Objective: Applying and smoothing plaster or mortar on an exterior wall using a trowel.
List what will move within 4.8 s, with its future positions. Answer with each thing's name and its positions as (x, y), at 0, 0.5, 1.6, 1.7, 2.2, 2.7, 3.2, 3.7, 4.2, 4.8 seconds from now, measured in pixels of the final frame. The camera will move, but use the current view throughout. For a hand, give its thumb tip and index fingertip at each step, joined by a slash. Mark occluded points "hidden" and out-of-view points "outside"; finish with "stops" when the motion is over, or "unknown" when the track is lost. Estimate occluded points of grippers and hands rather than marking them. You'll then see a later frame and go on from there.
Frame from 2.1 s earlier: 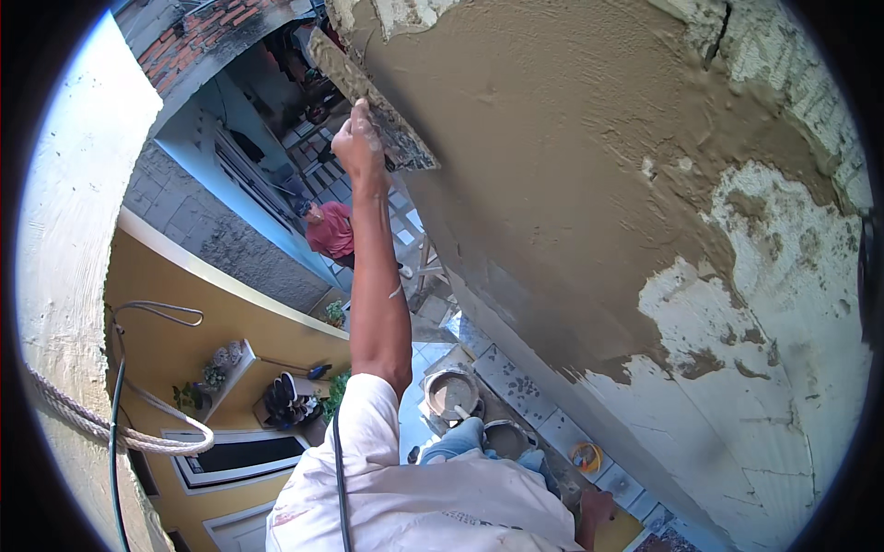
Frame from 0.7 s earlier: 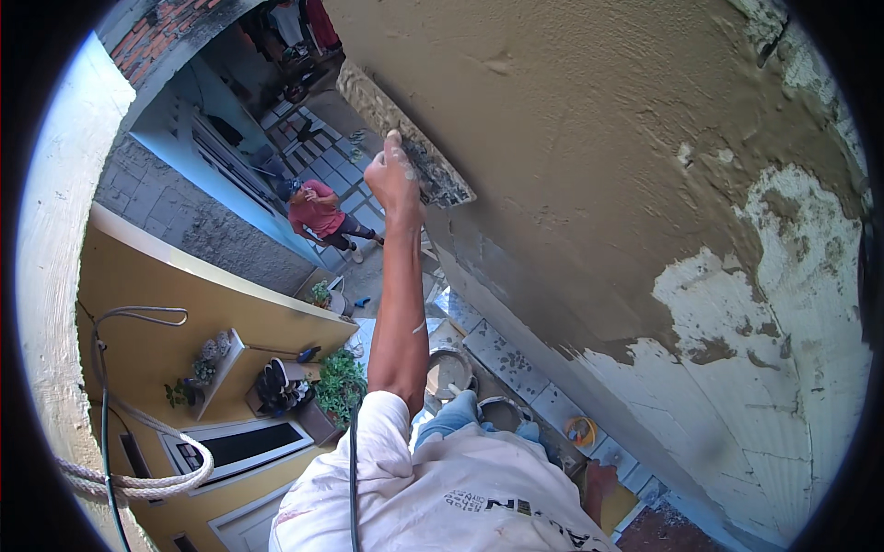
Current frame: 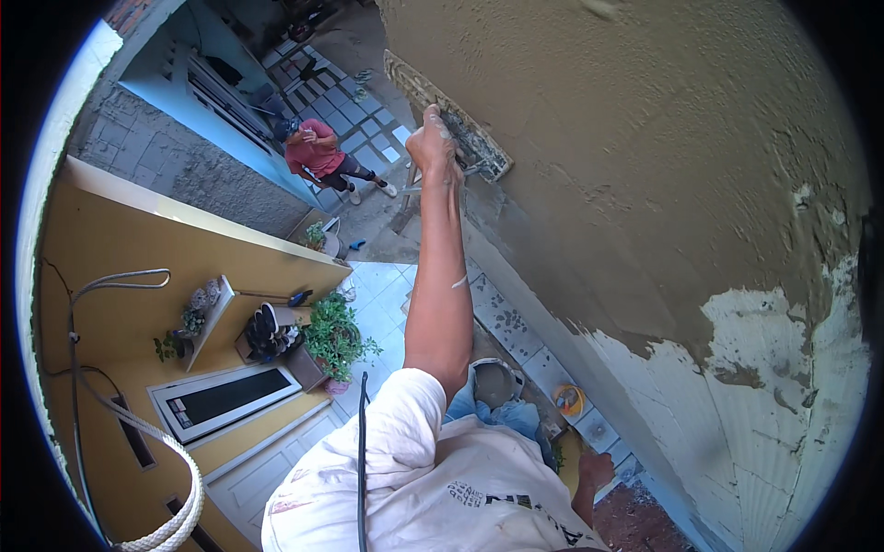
rectangular plastering float: (450, 119) (451, 109) (504, 313) (506, 317) (502, 334) (493, 369) (471, 405) (443, 400) (424, 382) (419, 379)
left hand: (435, 106)/(445, 124) (433, 100)/(448, 123) (499, 297)/(499, 314) (500, 302)/(501, 317) (494, 322)/(500, 326) (496, 360)/(495, 371) (462, 393)/(463, 405) (433, 388)/(435, 401) (412, 374)/(415, 387) (406, 373)/(412, 383)
right hand: (590, 447)/(598, 457) (562, 462)/(572, 470) (575, 512)/(562, 499) outside outside outside (717, 512)/outside (667, 495)/(628, 539) (606, 443)/(564, 492) (338, 264)/(327, 240)

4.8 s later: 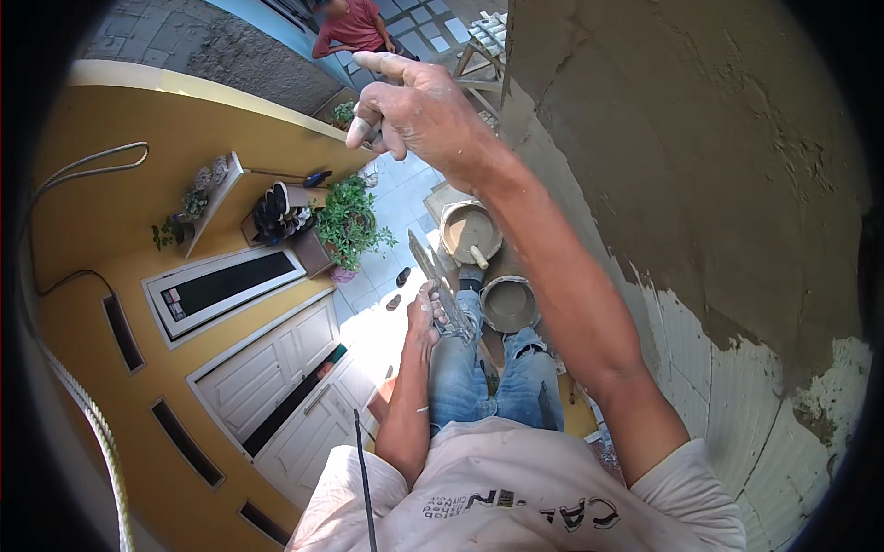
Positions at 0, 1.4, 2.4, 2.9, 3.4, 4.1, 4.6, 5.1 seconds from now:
rectangular plastering float: (442, 287) (439, 294) (473, 256) (464, 264) (450, 276) (615, 293) (725, 318) (616, 271)
pointed trowel with pale handle: (477, 253) (478, 240) (479, 276) (495, 253) (474, 254) stops
left hand: (429, 277)/(432, 291) (428, 295)/(439, 293) (459, 266)/(478, 259) (449, 282)/(468, 274) (430, 301)/(450, 294) (609, 288)/(622, 292) (704, 324)/(703, 349) (609, 263)/(617, 273)
right hand: (379, 105)/(365, 79) (486, 254)/(493, 248) (480, 300)/(486, 290) (500, 270)/(500, 270) (490, 291)/(493, 288) (613, 437)/(608, 441) (602, 443)/(598, 442) (622, 445)/(621, 443)

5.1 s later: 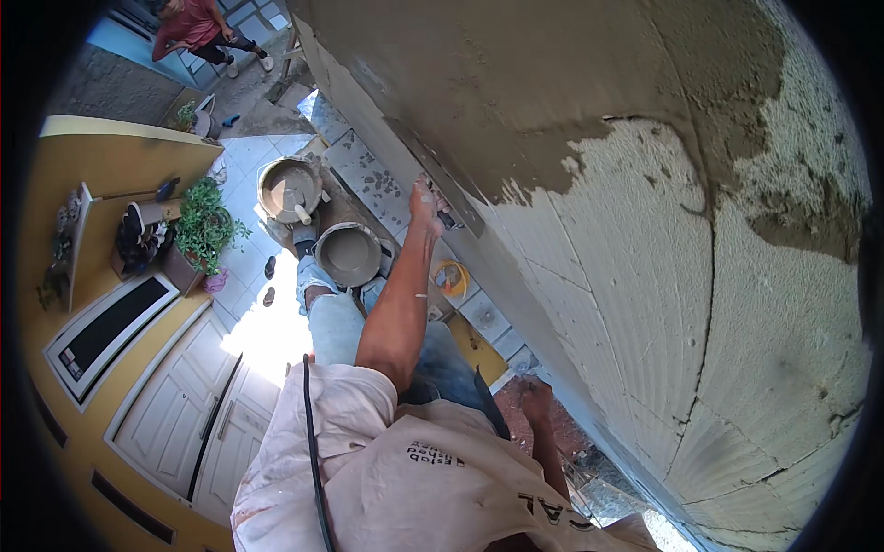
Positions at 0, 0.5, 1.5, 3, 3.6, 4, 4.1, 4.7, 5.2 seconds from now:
rectangular plastering float: (437, 177) (578, 130) (764, 179) (346, 237) (279, 253) (285, 237) (292, 226) (290, 218) (298, 219)
pointed trowel with pale handle: (300, 211) (300, 211) (300, 211) (300, 211) (293, 203) (298, 199) (303, 199) (322, 197) (319, 199)
left hand: (427, 171)/(438, 179) (557, 138)/(565, 187) (731, 209)/(684, 235) (325, 221)/(334, 229) (268, 259)/(278, 251) (276, 243)/(284, 233) (282, 236)/(289, 227) (285, 220)/(289, 211) (290, 222)/(297, 214)
right hand: (521, 377)/(521, 375) (488, 355)/(484, 355) (485, 359)/(487, 355) (425, 301)/(431, 303) (300, 214)/(309, 218) (314, 215)/(321, 216) (322, 220)/(326, 212) (348, 221)/(345, 206) (350, 186)/(337, 206)

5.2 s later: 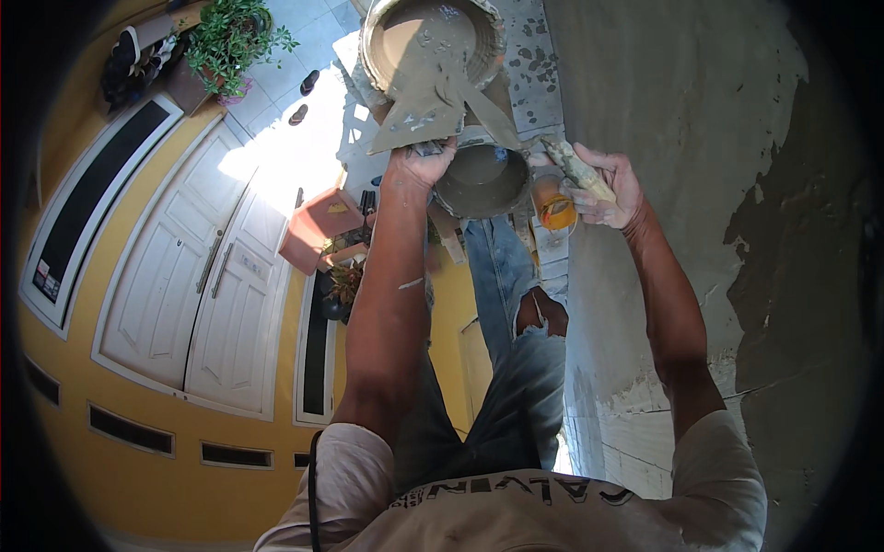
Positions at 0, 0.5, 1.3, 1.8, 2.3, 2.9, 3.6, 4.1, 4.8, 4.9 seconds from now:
rectangular plastering float: (423, 103) (429, 98) (444, 120) (420, 123) (413, 143) (428, 126) (443, 126) (421, 135) (405, 133) (402, 144)
pointed trowel with pale handle: (532, 145) (499, 136) (487, 87) (480, 138) (490, 126) (510, 120) (499, 71) (510, 71) (526, 154) (517, 91)
left hand: (403, 103)/(423, 93) (409, 98)/(434, 90) (417, 115)/(439, 109) (396, 123)/(419, 111) (397, 134)/(423, 121) (405, 133)/(429, 115) (422, 123)/(441, 115) (403, 138)/(420, 124) (390, 137)/(412, 116) (393, 143)/(418, 131)
right hand: (585, 138)/(543, 155) (553, 176)/(538, 140) (513, 124)/(505, 98) (534, 186)/(521, 149) (542, 127)/(503, 154) (546, 169)/(542, 135) (513, 116)/(515, 95) (514, 112)/(519, 98) (544, 202)/(542, 167) (526, 135)/(534, 113)

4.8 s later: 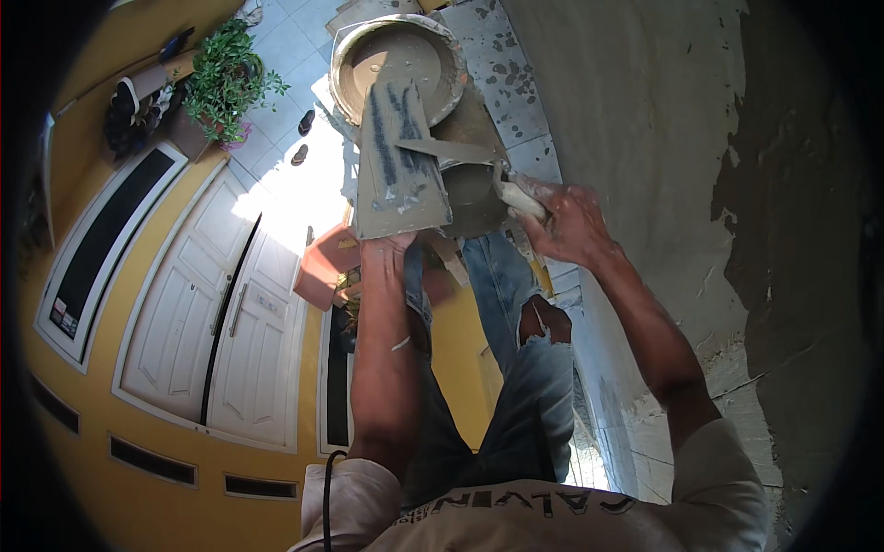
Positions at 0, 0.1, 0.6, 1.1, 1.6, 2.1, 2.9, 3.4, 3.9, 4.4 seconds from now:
rectangular plastering float: (398, 161) (397, 171) (359, 156) (413, 157) (483, 204) (517, 218) (564, 219) stops
pointed trowel with pale handle: (483, 161) (473, 104) (561, 200) (554, 253) (527, 227) (559, 229) (572, 222) (573, 220) (552, 211) (550, 185)
left hand: (368, 166)/(388, 143) (372, 170)/(395, 157) (321, 161)/(347, 154) (421, 173)/(423, 177) (512, 243)/(517, 234) (535, 261)/(531, 260) (481, 179)/(468, 176) (475, 163)/(458, 156) (423, 171)/(406, 159) (415, 187)/(395, 176)
right hand: (523, 209)/(517, 174) (500, 146)/(506, 123) (565, 230)/(567, 232) (547, 291)/(559, 280) (519, 265)/(529, 248) (537, 267)/(549, 255) (554, 229)/(564, 224) (555, 238)/(565, 235) (537, 238)/(544, 234) (514, 210)/(525, 204)

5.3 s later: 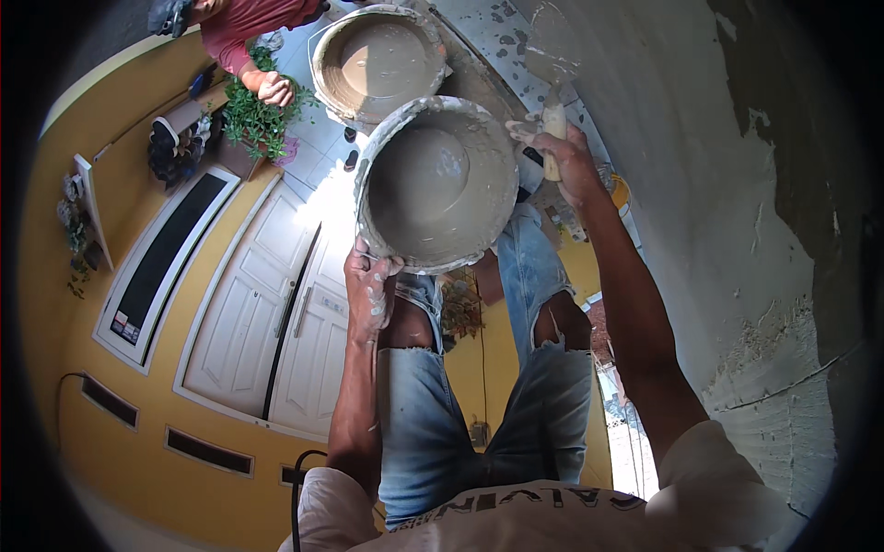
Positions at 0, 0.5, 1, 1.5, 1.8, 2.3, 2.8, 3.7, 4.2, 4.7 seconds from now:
pointed trowel with pale handle: (554, 86) (558, 124) (531, 42) (591, 104) (603, 143) (600, 167) (553, 248) (543, 253) (535, 255) (543, 245)
mortar-coated bucket with wire handle: (438, 184) (335, 154) (371, 118) (440, 126) (467, 139) (401, 103) (183, 48) outside outside outside
left hand: (389, 251)/(383, 222) (299, 240)/(291, 196) (317, 193)/(317, 182) (347, 151)/(355, 153) (378, 154)/(389, 162) (409, 139)/(412, 159) (111, 102)/(149, 99) outside outside (288, 10)/(298, 3)
right hand: (536, 131)/(530, 117) (539, 191)/(540, 175) (502, 97)/(502, 78) (537, 148)/(553, 129) (556, 177)/(571, 162) (566, 218)/(572, 198) (530, 283)/(534, 275) (515, 289)/(522, 286) (508, 287)/(517, 285) (517, 285)/(524, 275)

